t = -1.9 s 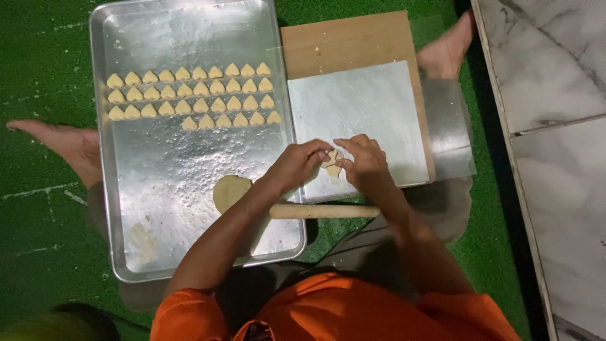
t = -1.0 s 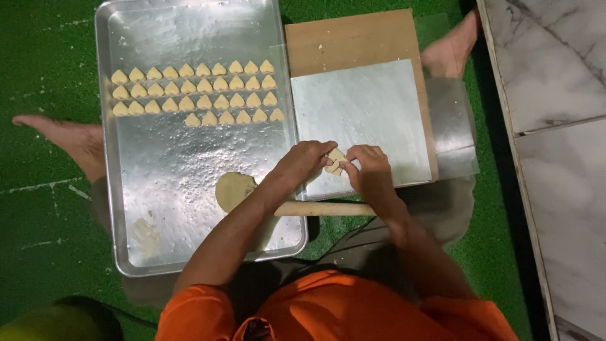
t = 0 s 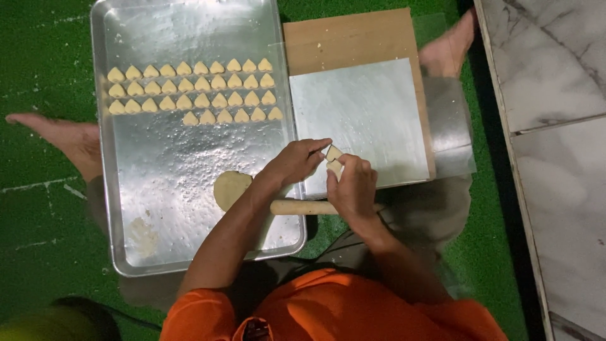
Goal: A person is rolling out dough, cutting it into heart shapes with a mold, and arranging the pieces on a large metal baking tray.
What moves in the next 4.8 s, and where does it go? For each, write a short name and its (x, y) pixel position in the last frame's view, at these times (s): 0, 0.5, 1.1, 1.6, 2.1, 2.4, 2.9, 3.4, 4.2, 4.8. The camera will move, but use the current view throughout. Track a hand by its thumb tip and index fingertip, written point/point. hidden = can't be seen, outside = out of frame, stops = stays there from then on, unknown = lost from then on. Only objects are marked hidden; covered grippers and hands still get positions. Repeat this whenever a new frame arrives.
heart-shaped metal cutter: (334, 153) (335, 152) (336, 153) (333, 151) (363, 131) (367, 126) stops
dough scrap: (334, 169) (363, 161) hidden hidden (359, 159) stops
left hand: (322, 154)/(330, 140) (327, 168)/(331, 143) (329, 166)/(334, 143) (326, 170)/(329, 140) (324, 167)/(325, 137) (323, 170)/(327, 144) (327, 170)/(331, 142) (328, 172)/(335, 145) (329, 171)/(336, 153) (334, 151)/(338, 144)
right hand: (328, 174)/(340, 161) (358, 155)/(364, 146) (340, 160)/(343, 151) (336, 161)/(340, 148) (370, 138)/(375, 130) (339, 166)/(347, 145) (339, 166)/(341, 151) (338, 167)/(338, 148) (338, 166)/(340, 152) (339, 160)/(343, 150)

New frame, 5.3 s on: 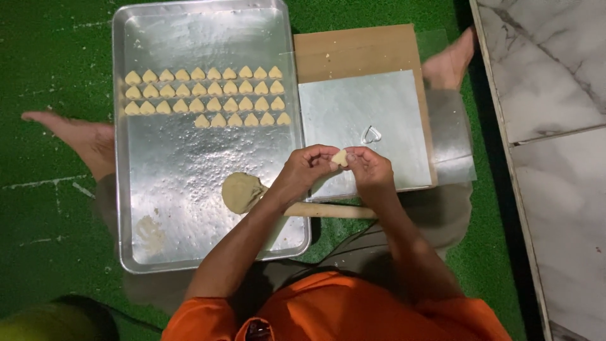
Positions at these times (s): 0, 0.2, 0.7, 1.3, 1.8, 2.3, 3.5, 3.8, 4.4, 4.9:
heart-shaped dough piece: (340, 158) (336, 159) (304, 153) (187, 136) (186, 136) (180, 135) (181, 137) (181, 136) (182, 137) (175, 130)
left hand: (336, 168)/(337, 154) (332, 168)/(333, 155) (306, 160)/(306, 147) (193, 143)/(184, 130) (194, 141)/(189, 133) (191, 140)/(187, 132) (189, 141)/(187, 133) (188, 141)/(185, 132) (188, 142)/(186, 134) (181, 134)/(180, 127)
right hand: (349, 156)/(344, 152) (347, 151)/(337, 154) (346, 154)/(340, 152) (353, 158)/(347, 155) (321, 159)/(322, 152) (200, 157)/(197, 130) (196, 151)/(198, 124) (201, 150)/(200, 124) (257, 145)/(245, 123) (338, 152)/(332, 132)

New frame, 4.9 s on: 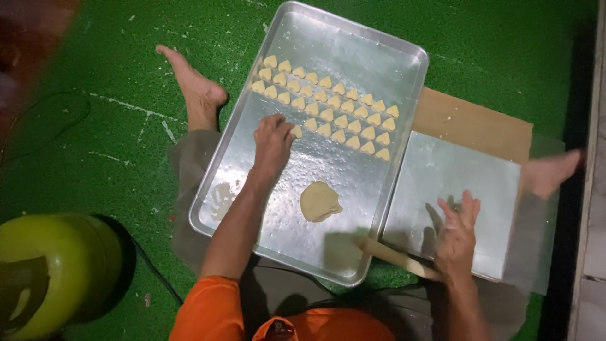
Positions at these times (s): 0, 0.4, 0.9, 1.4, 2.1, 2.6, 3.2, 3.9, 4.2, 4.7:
heart-shaped dough piece: (296, 132) (297, 117) (297, 115) (298, 115) (301, 116) (298, 114) stops
dough scrap: (448, 234) (448, 234) (448, 234) (448, 234) (448, 234) (448, 234) (448, 234) (413, 219) (340, 201) (334, 195)
left hand: (294, 135)/(294, 129) (296, 122)/(295, 113) (295, 121)/(294, 112) (297, 125)/(300, 109) (302, 131)/(301, 110) (308, 139)/(302, 116) (280, 149)/(280, 143) (334, 224)/(333, 195) (328, 219)/(323, 188) (329, 208)/(325, 188)
right hand: (446, 223)/(440, 199) (463, 231)/(452, 212) (463, 237)/(455, 215) (467, 237)/(457, 216) (482, 247)/(465, 225) (480, 243)/(465, 223) (480, 246)/(488, 237) (417, 222)/(411, 213) (336, 212)/(331, 196) (331, 200)/(327, 196)

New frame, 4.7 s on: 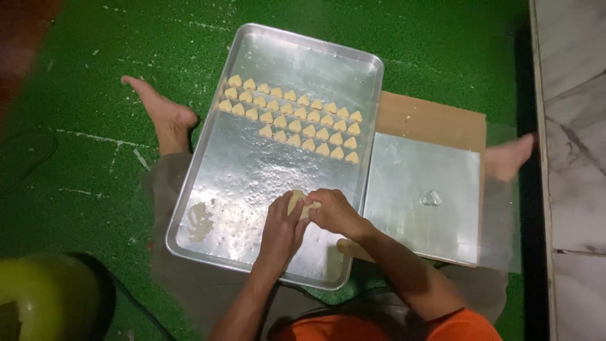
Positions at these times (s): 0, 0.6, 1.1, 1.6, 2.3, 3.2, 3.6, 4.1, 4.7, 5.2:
dough scrap: (313, 206) (311, 211) (332, 223) (354, 228) (363, 239) (360, 227) (371, 232) (370, 222) (368, 214) (362, 218)
left hand: (309, 218)/(303, 199) (307, 217)/(300, 200) (306, 220)/(306, 201) (344, 243)/(351, 221) (363, 253)/(367, 234) (360, 230)/(364, 232) (377, 239)/(378, 231) (375, 227)/(377, 214) (364, 220)/(365, 208) (362, 217)/(363, 210)
right hand: (311, 211)/(306, 207) (320, 220)/(311, 212) (333, 232)/(323, 224) (363, 233)/(360, 220) (371, 244)/(369, 236) (372, 234)/(375, 224) (378, 230)/(372, 229) (371, 235)/(380, 220) (365, 225)/(375, 210) (378, 220)/(375, 215)

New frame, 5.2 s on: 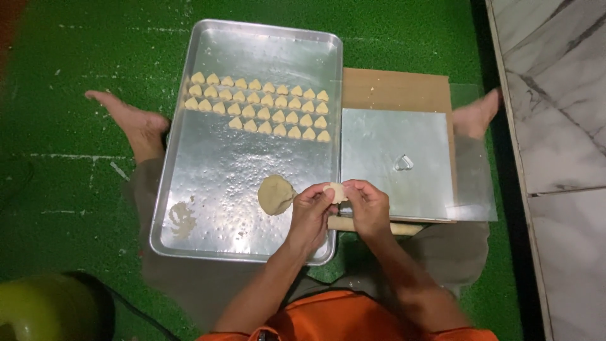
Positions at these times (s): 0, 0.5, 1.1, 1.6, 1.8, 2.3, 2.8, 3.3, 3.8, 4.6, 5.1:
dough scrap: (336, 192) (346, 195) (356, 198) (362, 194) (360, 196) (364, 197) (370, 194) (368, 192) (366, 199) stops
left hand: (332, 190)/(333, 185) (339, 190)/(340, 183) (350, 186)/(357, 195) (351, 187)/(357, 184) (356, 193)/(358, 193) (357, 200)/(353, 182) (360, 192)/(359, 181) (366, 189)/(371, 187) (369, 195)/(367, 185) (366, 191)/(370, 192) (368, 196)/(370, 199)
right hand: (348, 190)/(345, 187) (350, 193)/(354, 188) (361, 197)/(363, 190) (362, 198)/(368, 182) (366, 196)/(367, 190) (365, 200)/(371, 184) (365, 202)/(377, 184) (364, 204)/(375, 183) (372, 198)/(374, 191) (364, 206)/(378, 188) (371, 205)/(378, 196)

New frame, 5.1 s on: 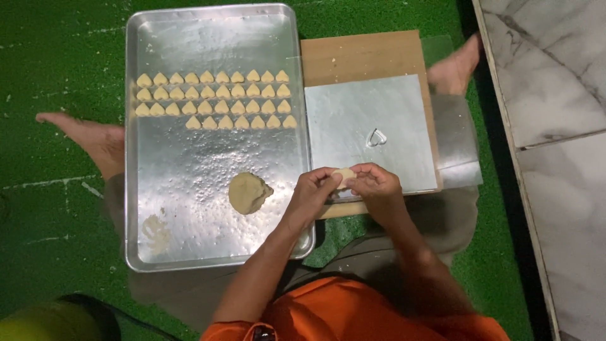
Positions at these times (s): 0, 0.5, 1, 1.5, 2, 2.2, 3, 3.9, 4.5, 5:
dough scrap: (344, 177) (227, 169) (236, 165) (238, 162) (285, 170) (292, 169) (320, 173) (350, 178) (346, 172) (342, 175)
small pinch of dough: hidden hidden (262, 187) (295, 174) (300, 169) (305, 168) hidden hidden hidden hidden
left hand: (340, 177)/(344, 179) (212, 169)/(219, 170) (224, 162)/(231, 161) (231, 160)/(235, 157) (277, 172)/(281, 169) (286, 169)/(290, 166) (318, 180)/(312, 161) (347, 178)/(348, 171) (339, 167)/(340, 158) (339, 179)/(339, 166)
right hand: (348, 184)/(355, 173) (259, 196)/(257, 184) (262, 197)/(264, 191) (295, 181)/(291, 174) (306, 171)/(305, 166) (310, 171)/(309, 165) (328, 174)/(331, 165) (356, 172)/(359, 160) (355, 167)/(352, 166) (349, 186)/(341, 166)

